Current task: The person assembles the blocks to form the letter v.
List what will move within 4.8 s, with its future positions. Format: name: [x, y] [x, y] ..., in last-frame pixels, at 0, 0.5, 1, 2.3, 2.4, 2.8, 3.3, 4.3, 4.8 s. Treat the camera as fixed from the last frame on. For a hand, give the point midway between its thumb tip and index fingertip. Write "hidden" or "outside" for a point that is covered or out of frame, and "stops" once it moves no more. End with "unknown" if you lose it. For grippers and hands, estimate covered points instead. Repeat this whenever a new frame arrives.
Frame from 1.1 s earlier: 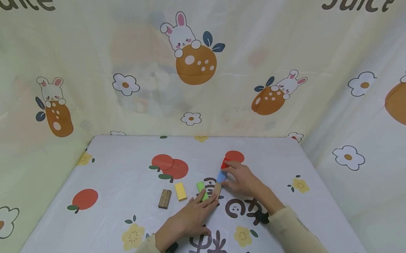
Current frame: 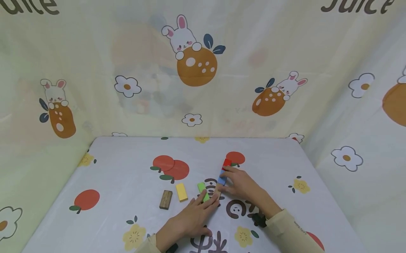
dark brown wooden block: [166, 200] [166, 200] [166, 200] [166, 200] [166, 200] [166, 200] [166, 200] [167, 190] [168, 179]
left hand: [224, 215] [225, 215] [224, 209] [174, 198] [174, 199] [174, 199] [173, 199] [174, 188] [175, 178]

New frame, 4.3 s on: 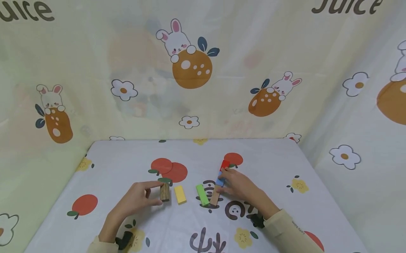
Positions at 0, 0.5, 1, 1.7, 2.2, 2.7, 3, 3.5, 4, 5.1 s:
dark brown wooden block: [165, 193] [166, 181] [171, 178] [181, 174] [189, 175] [194, 177] stops
left hand: [172, 191] [172, 181] [177, 177] [187, 173] [195, 175] [200, 176] stops

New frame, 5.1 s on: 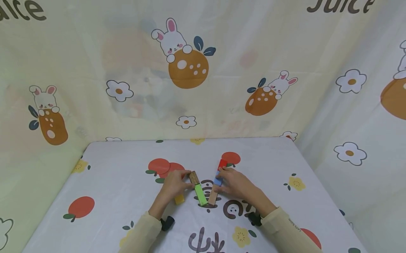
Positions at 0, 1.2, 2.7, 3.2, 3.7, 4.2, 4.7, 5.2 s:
yellow block: [180, 200] [180, 200] [178, 195] [177, 192] [177, 186] [177, 175] [180, 170] [182, 167]
left hand: [200, 177] [186, 186] [184, 195] [182, 192] [183, 186] [183, 175] [186, 170] [187, 167]

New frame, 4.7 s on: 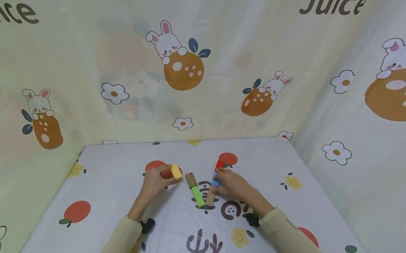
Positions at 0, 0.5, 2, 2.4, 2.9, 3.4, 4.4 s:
yellow block: [176, 171] [179, 169] [186, 167] [186, 167] [187, 168] [187, 167] hidden
left hand: [183, 171] [184, 169] [192, 167] stops

